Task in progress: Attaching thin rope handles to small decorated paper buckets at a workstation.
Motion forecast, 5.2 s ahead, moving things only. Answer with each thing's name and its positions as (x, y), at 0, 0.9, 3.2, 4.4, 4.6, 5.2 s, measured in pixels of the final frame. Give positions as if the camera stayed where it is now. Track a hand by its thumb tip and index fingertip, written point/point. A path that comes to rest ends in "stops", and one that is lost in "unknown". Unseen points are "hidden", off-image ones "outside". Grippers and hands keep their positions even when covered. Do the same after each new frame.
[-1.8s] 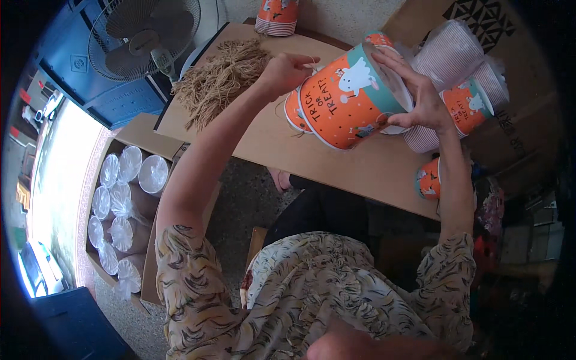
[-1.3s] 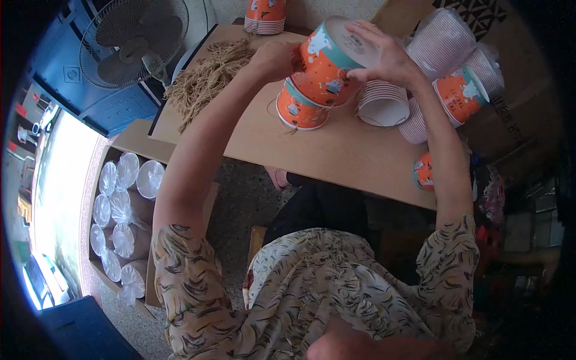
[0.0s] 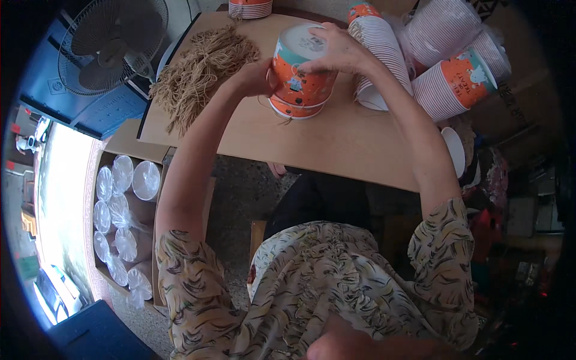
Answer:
orange Halloween paper bucket with rope handle: (303, 65) (297, 77) (295, 78) (294, 77) (296, 78) (304, 80)
left hand: (270, 94)/(279, 63) (268, 112)/(271, 73) (282, 124)/(283, 121) (273, 106)/(266, 82) (281, 113)/(267, 73) (295, 118)/(276, 80)
right hand: (304, 73)/(313, 34) (294, 86)/(308, 44) (293, 88)/(310, 47) (293, 88)/(309, 48) (294, 86)/(310, 49) (304, 88)/(320, 51)

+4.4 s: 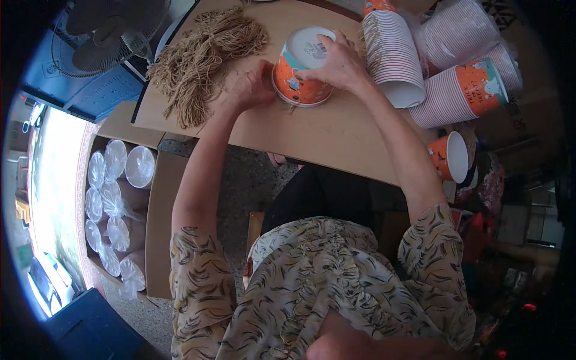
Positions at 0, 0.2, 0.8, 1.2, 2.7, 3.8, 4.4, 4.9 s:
orange Halloween paper bucket with rope handle: (304, 66) (306, 66) (315, 69) (321, 71) (333, 69) (331, 72) stops
short stack of orange paper buckets: (301, 101) (301, 101) (309, 103) (314, 105) (319, 101) (317, 104) (322, 107) (321, 108)
left hand: (278, 94)/(271, 68) (286, 102)/(273, 59) (300, 108)/(282, 67) (305, 110)/(288, 69) (304, 96)/(310, 97) (306, 99)/(310, 98) (307, 102)/(313, 100) (310, 107)/(316, 105)
right hand: (304, 77)/(322, 36) (304, 75)/(323, 37) (314, 78)/(333, 40) (322, 79)/(338, 41) (347, 64)/(358, 41) (339, 71)/(358, 42) (350, 69)/(354, 42) (341, 68)/(356, 44)

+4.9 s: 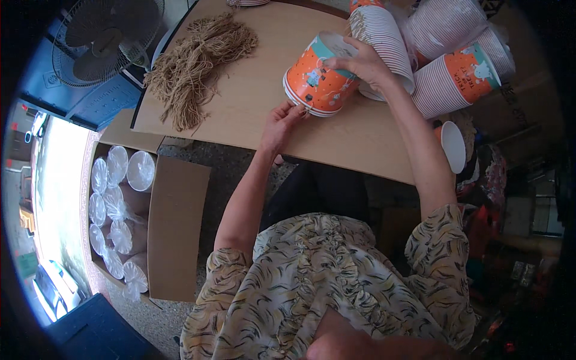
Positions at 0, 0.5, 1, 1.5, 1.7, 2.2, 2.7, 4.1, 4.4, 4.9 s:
orange Halloween paper bucket with rope handle: (322, 73) (320, 75) (314, 77) (301, 68) (312, 71) (306, 72) (305, 64) stops
short stack of orange paper buckets: (311, 106) (311, 110) (309, 111) (297, 100) (307, 102) (303, 104) (297, 95) (297, 95) hidden hidden
orange Halloween paper bucket with rope handle: hidden hidden hidden hidden hidden hidden (389, 80) (395, 123) (403, 111) (413, 69)
left hand: (300, 104)/(306, 102) (277, 97)/(283, 92) (276, 97)/(272, 96) (269, 92)/(260, 86) (280, 83)/(278, 81) (262, 80)/(258, 79) (288, 104)/(285, 99) (347, 117)/(360, 94) (353, 106)/(375, 73) (326, 106)/(316, 68)
right hand: (326, 64)/(342, 41) (324, 71)/(338, 42) (314, 83)/(332, 44) (300, 78)/(315, 37) (311, 80)/(322, 40) (307, 81)/(321, 41) (392, 75)/(407, 60) (440, 131)/(431, 107) (410, 63)/(393, 45) (447, 45)/(419, 26)

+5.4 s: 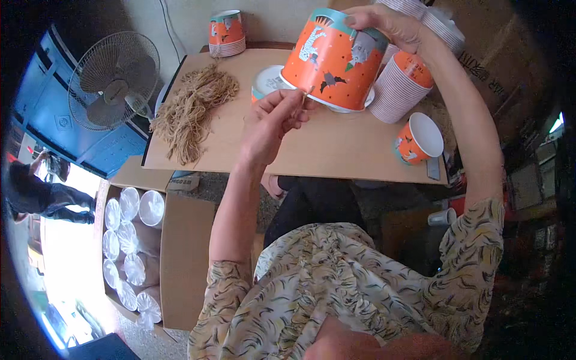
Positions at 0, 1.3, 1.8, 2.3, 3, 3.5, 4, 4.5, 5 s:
orange Halloween paper bucket with rope handle: (335, 61) (317, 60) (307, 41) (291, 35) (280, 44) (274, 55) (278, 63) (278, 75) (275, 87)
left hand: (291, 91)/(305, 96) (296, 101)/(300, 104) (259, 105)/(260, 110) (243, 75)/(236, 75) (267, 65)/(270, 65) (238, 76)/(238, 72) (245, 104)/(243, 94) (248, 122)/(246, 112) (253, 138)/(257, 125)
right hand: (350, 25)/(335, 22) (421, 66)/(336, 14) outside/(314, 12) outside outside (295, 19)/(277, 7) (298, 57)/(286, 24) (295, 70)/(279, 43) (289, 87)/(273, 56)

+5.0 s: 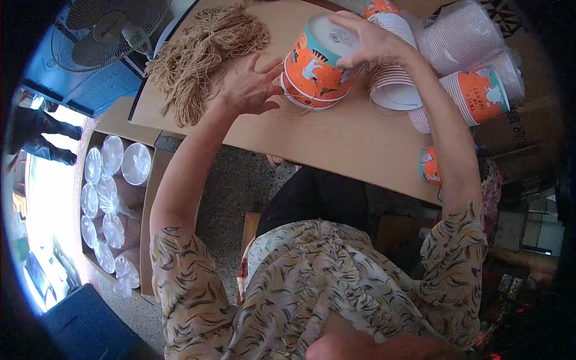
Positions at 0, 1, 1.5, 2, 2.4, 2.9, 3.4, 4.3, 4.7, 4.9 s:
orange Halloween paper bucket with rope handle: (324, 57) (318, 67) (320, 67) stops
orange Halloween paper bucket with rope handle: hidden hidden hidden hidden (399, 91) (392, 89) (397, 92) (395, 163) (396, 144) (405, 137)
left hand: (275, 107)/(283, 93) (314, 114)/(281, 67) (311, 113)/(284, 67) (310, 112)/(285, 68) (344, 119)/(347, 111) (372, 85)/(366, 78) (378, 87)/(373, 84) (375, 154)/(391, 137) (346, 139)/(361, 130) (367, 178)/(370, 131)
right hand: (343, 63)/(330, 18) (338, 77)/(328, 29) (343, 79)/(328, 30) (328, 81)/(324, 32) (416, 99)/(425, 98) (411, 98)/(416, 97) (412, 102)/(418, 104) (422, 147)/(396, 131) (438, 141)/(418, 126) (451, 136)/(429, 119)

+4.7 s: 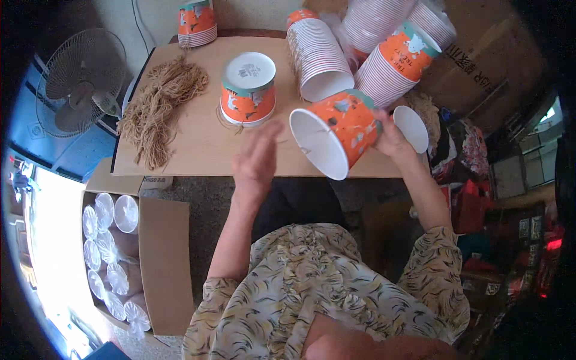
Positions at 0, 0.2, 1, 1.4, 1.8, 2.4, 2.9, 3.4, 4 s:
orange Halloween paper bucket with rope handle: (337, 131) (341, 122) (341, 105) (339, 97) (348, 96) (360, 90) (352, 95) (335, 93) (283, 40)
left hand: (271, 139)/(279, 127) (301, 166)/(289, 125) (315, 129)/(311, 141) (313, 123)/(303, 136) (304, 121)/(308, 129) (301, 130)/(297, 134) (300, 120)/(280, 120) (296, 117)/(294, 123) (226, 92)/(225, 84)
right hand: (372, 112)/(354, 108) (380, 101)/(362, 97) (376, 90)/(361, 77) (371, 85)/(363, 58) (379, 81)/(363, 67) (399, 69)/(377, 64) (401, 72)/(378, 65) (390, 72)/(355, 64) (310, 29)/outside

